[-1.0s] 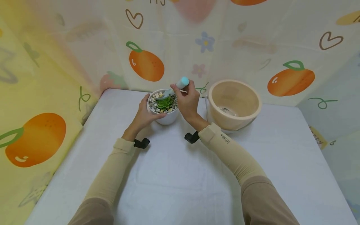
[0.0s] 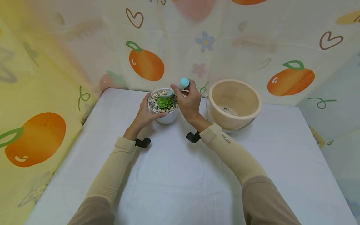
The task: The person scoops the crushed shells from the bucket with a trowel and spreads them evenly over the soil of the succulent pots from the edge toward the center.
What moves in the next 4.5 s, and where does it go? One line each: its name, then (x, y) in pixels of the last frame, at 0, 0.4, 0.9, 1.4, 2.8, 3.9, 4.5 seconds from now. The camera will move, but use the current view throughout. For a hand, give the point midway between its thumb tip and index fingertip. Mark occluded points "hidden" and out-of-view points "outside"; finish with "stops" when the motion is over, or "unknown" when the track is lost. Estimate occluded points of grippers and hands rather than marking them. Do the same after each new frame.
light blue garden trowel: (177, 90) (178, 88) (186, 86) (195, 84) (230, 83) (244, 87) (237, 92)
right hand: (173, 84) (177, 82) (185, 79) (197, 75) (238, 74) (250, 75) (239, 81)

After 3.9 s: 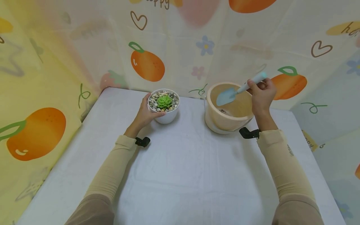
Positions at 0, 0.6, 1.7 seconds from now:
light blue garden trowel: (241, 89) (234, 94) (232, 102)
right hand: (247, 78) (237, 84) (237, 93)

